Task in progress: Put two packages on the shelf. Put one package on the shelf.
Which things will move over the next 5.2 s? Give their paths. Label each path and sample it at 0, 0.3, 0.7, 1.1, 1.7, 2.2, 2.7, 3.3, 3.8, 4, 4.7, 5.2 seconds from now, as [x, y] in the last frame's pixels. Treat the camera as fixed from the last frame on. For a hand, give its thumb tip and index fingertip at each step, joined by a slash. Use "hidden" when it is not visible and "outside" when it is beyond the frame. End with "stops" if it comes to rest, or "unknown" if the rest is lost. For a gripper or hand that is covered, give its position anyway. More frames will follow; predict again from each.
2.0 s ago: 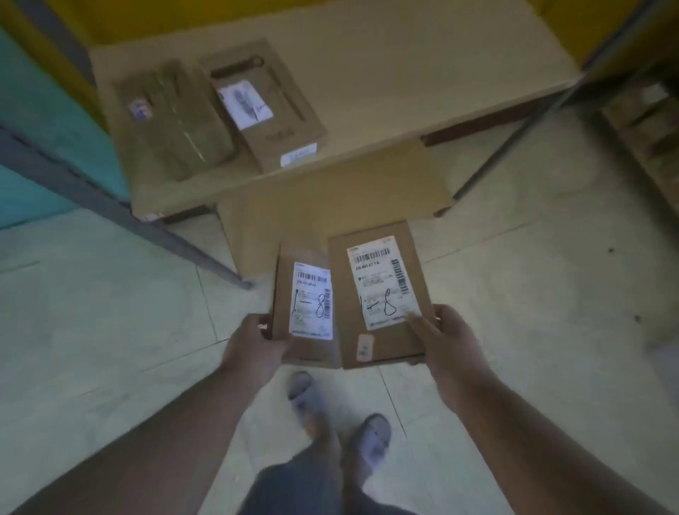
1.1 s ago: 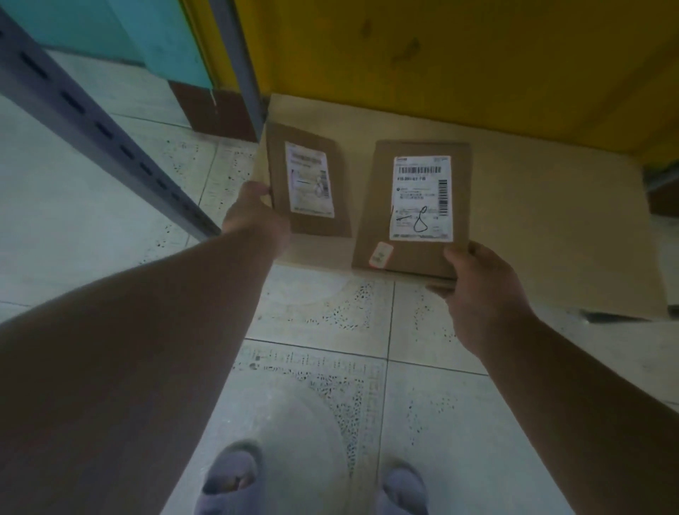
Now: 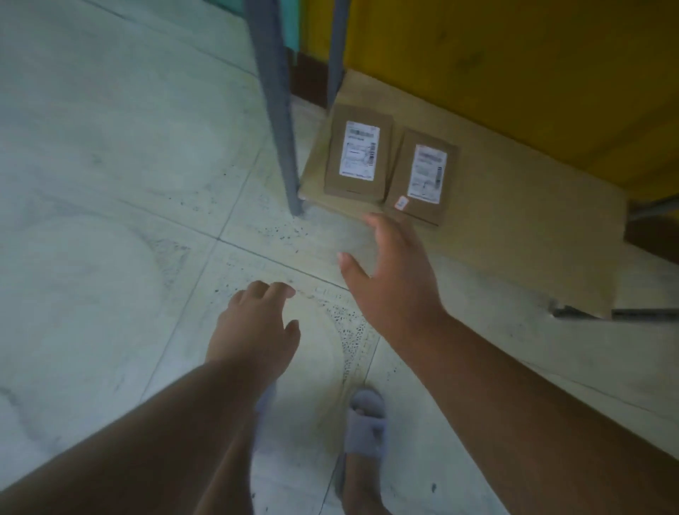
left hand: [294, 317]/[291, 284] outside unknown

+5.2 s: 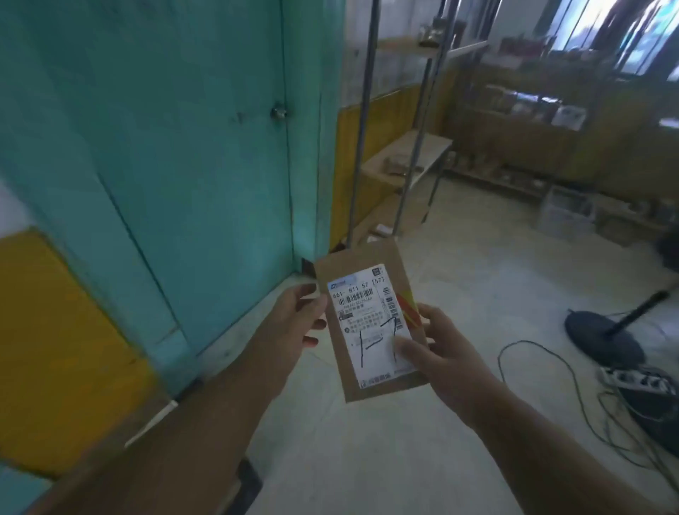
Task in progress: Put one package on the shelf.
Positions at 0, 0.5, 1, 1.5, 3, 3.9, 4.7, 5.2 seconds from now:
box marked 1-7 with red and yellow print: [371, 319] [462, 210] [546, 173] [524, 133] [415, 145] stops
left hand: [326, 296]/[325, 287] [434, 185]/[432, 183] [537, 146]/[521, 152] [517, 117]/[507, 121] [446, 148]/[437, 151] [473, 166]/[462, 171] [487, 249]/[489, 266] [409, 365]/[390, 399]
right hand: [395, 336]/[399, 307] [478, 216]/[482, 206] [557, 178]/[564, 171] [533, 135]/[534, 133] [421, 139]/[419, 143] [474, 137]/[459, 137] [470, 207]/[452, 204] [359, 302]/[323, 294]

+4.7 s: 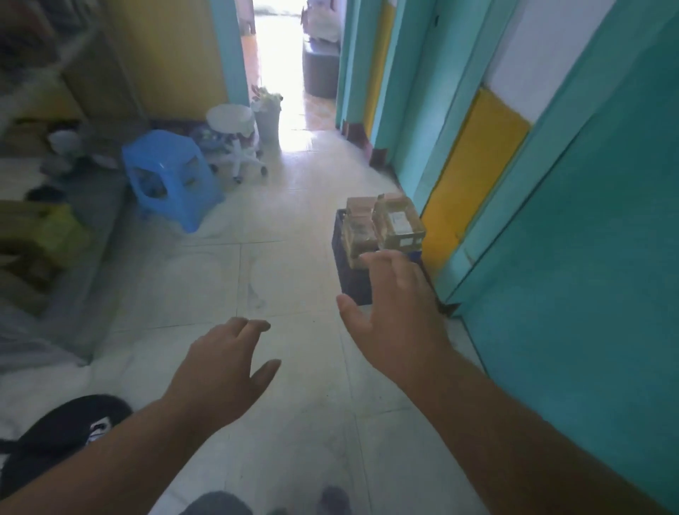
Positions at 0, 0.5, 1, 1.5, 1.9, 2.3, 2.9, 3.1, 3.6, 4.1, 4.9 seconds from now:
dented brown box marked 1-7: [390, 201] [390, 201] [390, 201] [390, 201] [390, 201] [389, 198] [380, 109] [375, 90] [379, 80] [378, 115] [374, 301]
left hand: [281, 361]/[268, 325] [296, 175]/[295, 162] [345, 120]/[349, 114] [368, 141]/[374, 142] [375, 186]/[374, 187] [379, 197]/[376, 204] [371, 113]/[371, 126] [372, 100]/[378, 101] [381, 89]/[388, 90] [387, 115]/[388, 127] [379, 301]/[414, 342]
right hand: [339, 294]/[361, 258] [343, 138]/[363, 127] [381, 104]/[395, 99] [391, 126]/[405, 130] [396, 174]/[408, 177] [401, 191]/[408, 196] [378, 109]/[397, 111] [378, 95]/[389, 88] [376, 85]/[393, 92] [361, 133]/[374, 143] [361, 327]/[375, 398]

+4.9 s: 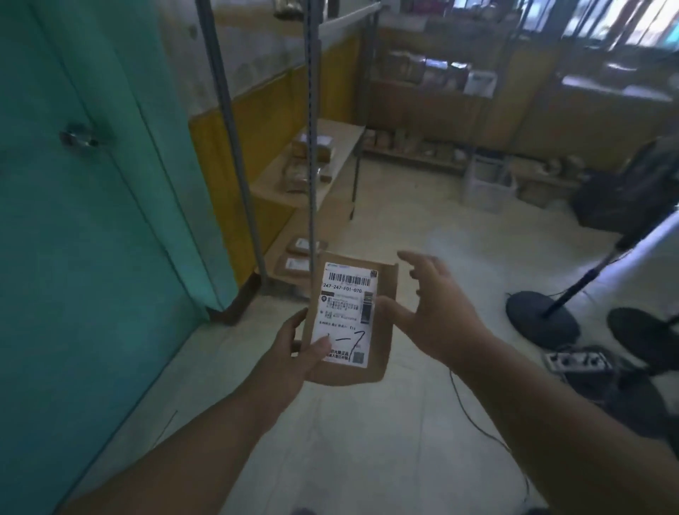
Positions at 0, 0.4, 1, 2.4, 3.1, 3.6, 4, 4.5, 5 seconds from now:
dented brown box marked 1-7: [349, 320] [438, 223] [416, 130] [328, 120] [326, 128] stops
left hand: [333, 336]/[317, 308] [431, 224]/[415, 217] [411, 132]/[401, 128] [334, 118]/[336, 129] [367, 130]/[361, 135] [425, 183]/[424, 196] [422, 243]/[428, 265] [414, 450]/[419, 505] outside
right hand: [375, 300]/[396, 250] [464, 201]/[477, 172] [431, 111]/[435, 94] [341, 103]/[327, 96] [361, 105]/[345, 100] [416, 143]/[399, 141] [401, 197]/[383, 201] [362, 421]/[318, 450] outside

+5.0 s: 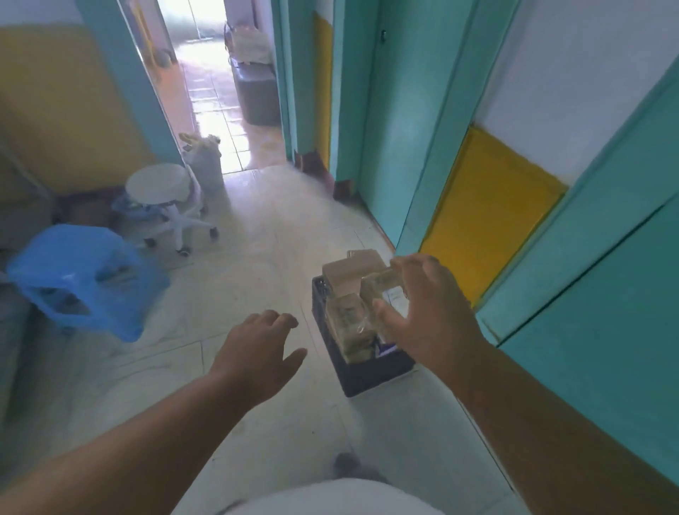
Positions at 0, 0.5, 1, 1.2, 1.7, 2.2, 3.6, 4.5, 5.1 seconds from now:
tape-wrapped box marked 1-6: [350, 323] [350, 323] [350, 323] [350, 323] [344, 308] [343, 233] outside hidden hidden
left hand: [308, 346]/[297, 317] [322, 242]/[326, 237] [322, 284]/[328, 279] [325, 301]/[330, 292] [333, 293]/[330, 293] [328, 206]/[322, 228] outside unknown
right hand: [375, 300]/[390, 260] [365, 219]/[387, 209] [347, 282]/[367, 281] [350, 305]/[367, 304] [346, 307]/[358, 312] [346, 207]/[384, 215] unknown

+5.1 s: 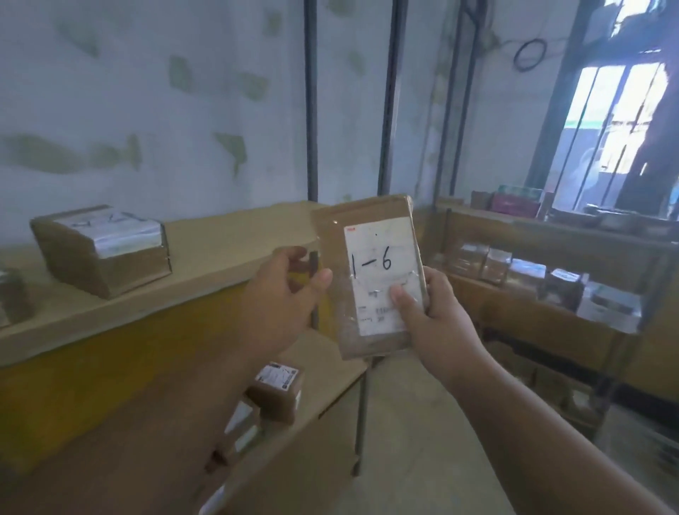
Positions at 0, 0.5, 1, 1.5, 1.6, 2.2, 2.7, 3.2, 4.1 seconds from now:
tape-wrapped box marked 1-6: [371, 276] [280, 179] [242, 193] [254, 192] [258, 195] [271, 210] hidden hidden hidden
left hand: [325, 266]/[309, 248] [272, 238]/[229, 218] [256, 231]/[228, 198] [220, 211]/[208, 199] [217, 211]/[202, 200] outside unknown
right hand: [397, 285]/[407, 269] [298, 183]/[296, 189] [254, 185]/[260, 194] [240, 196]/[228, 181] [243, 201]/[230, 181] outside unknown

